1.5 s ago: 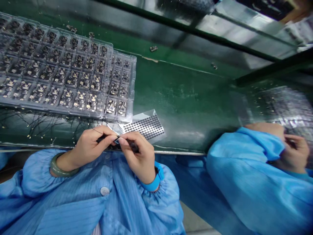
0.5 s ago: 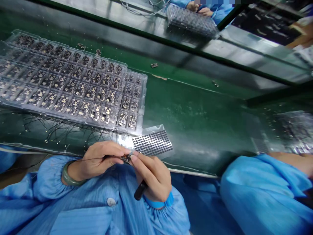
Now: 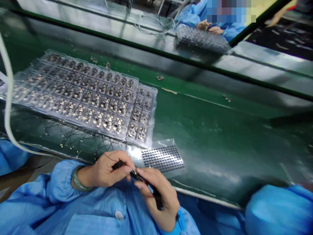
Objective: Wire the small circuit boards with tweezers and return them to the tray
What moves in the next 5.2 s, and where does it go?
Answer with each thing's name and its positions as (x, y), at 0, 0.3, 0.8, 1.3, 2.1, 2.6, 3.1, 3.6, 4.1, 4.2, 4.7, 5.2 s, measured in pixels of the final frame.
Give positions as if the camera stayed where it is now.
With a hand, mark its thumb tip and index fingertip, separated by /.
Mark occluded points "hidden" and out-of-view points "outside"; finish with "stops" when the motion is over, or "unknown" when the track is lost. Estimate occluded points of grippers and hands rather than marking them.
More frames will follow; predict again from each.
black tweezers: (154, 191) (159, 182) (75, 67) (56, 78) (52, 77) (147, 63) (145, 60) (187, 115) (156, 173) (154, 174) (159, 172) (159, 170)
small circuit board with wire: (160, 78) (160, 78) (160, 78) (160, 78) (160, 78) (160, 78) (160, 95) (158, 121) (132, 150) (130, 153) stops
left hand: (129, 169)/(133, 168) (130, 171)/(135, 159) (116, 181)/(115, 180) (95, 142)/(96, 147) (101, 144)/(101, 151) (102, 144)/(103, 151) (101, 148)/(102, 154) (109, 150)/(114, 148) (126, 151)/(123, 155) (126, 152)/(122, 158) (125, 152)/(123, 152) (127, 153)/(126, 152)
right hand: (138, 180)/(137, 172) (143, 172)/(139, 169) (73, 50)/(74, 55) (63, 72)/(66, 77) (51, 66)/(66, 76) (144, 63)/(147, 65) (143, 64)/(144, 65) (162, 109)/(158, 115) (136, 160)/(128, 163) (135, 161)/(126, 166) (140, 159)/(132, 159) (141, 157)/(134, 158)

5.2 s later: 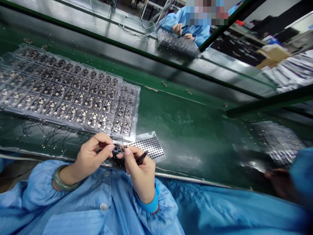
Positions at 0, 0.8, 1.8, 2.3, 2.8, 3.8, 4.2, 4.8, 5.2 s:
black tweezers: (141, 158) (143, 164) (157, 157) (157, 169) (147, 167) (142, 166) (143, 164) stops
small circuit board with wire: (118, 150) (119, 150) (117, 169) (116, 177) (115, 180) (115, 173) stops
clear sheet of black stickers: (146, 146) (146, 146) (144, 151) (142, 154) (141, 154) (140, 151) stops
left hand: (112, 146)/(111, 145) (112, 143)/(108, 146) (113, 162)/(116, 166) (110, 168)/(113, 171) (109, 168)/(112, 171) (109, 166)/(112, 170) stops
right hand: (125, 148)/(120, 150) (127, 152)/(121, 152) (145, 152)/(144, 150) (141, 163)/(144, 160) (133, 161)/(133, 158) (129, 163)/(129, 161) (130, 162)/(130, 156) (128, 163)/(128, 155) (127, 162)/(128, 155)

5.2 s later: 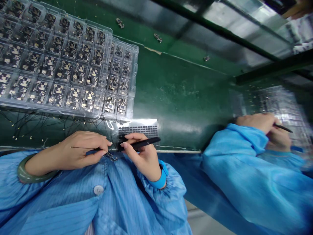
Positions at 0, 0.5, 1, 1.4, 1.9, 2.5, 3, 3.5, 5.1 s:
black tweezers: (140, 144) (149, 141) (145, 143) (143, 142) (143, 144) (143, 146) (142, 150) hidden hidden
small circuit board with wire: (111, 157) (111, 156) (112, 153) (113, 153) (112, 153) (112, 153) (112, 152) (112, 151) (98, 145)
left hand: (103, 150)/(106, 153) (103, 149)/(107, 151) (105, 145)/(106, 149) (106, 145)/(106, 148) (106, 145)/(106, 148) (106, 145)/(106, 148) (105, 145)/(106, 148) (104, 144)/(105, 147) (95, 140)/(99, 133)
right hand: (123, 144)/(124, 137) (138, 140)/(140, 136) (122, 139)/(127, 133) (120, 139)/(125, 132) (120, 141)/(123, 133) (120, 142)/(124, 135) (118, 144)/(120, 139) unknown

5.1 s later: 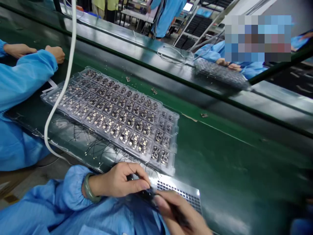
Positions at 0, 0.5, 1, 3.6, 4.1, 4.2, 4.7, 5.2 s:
black tweezers: hidden (92, 98) (78, 101) hidden hidden hidden (224, 229) (203, 229)
small circuit board with wire: (204, 116) (204, 116) (204, 116) hidden hidden hidden (201, 200) (179, 202)
left hand: (149, 186)/(150, 180) (144, 187)/(150, 186) (137, 193)/(149, 190) unknown

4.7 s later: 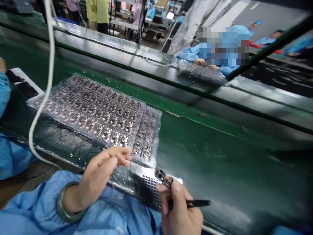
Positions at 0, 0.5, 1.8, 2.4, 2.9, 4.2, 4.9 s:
black tweezers: (190, 204) (171, 205) (165, 203) (157, 202) (165, 204) (174, 192) (162, 186)
small circuit board with wire: (163, 178) (147, 183) (143, 181) (139, 181) (141, 182) (139, 201) (129, 199)
left hand: (111, 158)/(124, 170) (141, 172)/(142, 170) (134, 175)/(136, 178) (132, 174)/(132, 175) (133, 171)/(133, 174) (134, 191)/(138, 196) (124, 189)/(128, 195)
right hand: (172, 181)/(159, 184) (156, 184)/(141, 181) (151, 182)/(141, 177) (142, 183)/(138, 180) (145, 183)/(144, 183) (159, 181)/(160, 180) (148, 175)/(148, 175)

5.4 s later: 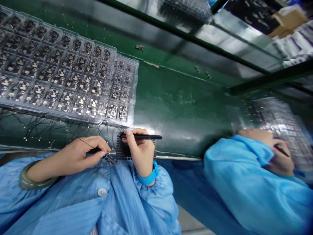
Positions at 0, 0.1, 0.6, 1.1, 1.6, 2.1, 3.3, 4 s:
black tweezers: (140, 136) (140, 137) (149, 141) (135, 143) (135, 143) (140, 152) (111, 169) (109, 170)
small circuit board with wire: (110, 159) (110, 159) (109, 151) (107, 147) (107, 147) (108, 149) (103, 156) (94, 156)
left hand: (102, 153)/(108, 155) (102, 153)/(108, 154) (103, 144)/(107, 145) (103, 140)/(103, 143) (103, 140)/(102, 143) (102, 140)/(102, 143) (99, 147)/(102, 152) (87, 150)/(95, 153)
right hand: (128, 131)/(129, 133) (127, 132)/(128, 133) (138, 133)/(138, 135) (121, 135)/(123, 137) (119, 136)/(122, 138) (127, 142)/(123, 145) (107, 161)/(101, 155) (101, 165)/(91, 162)

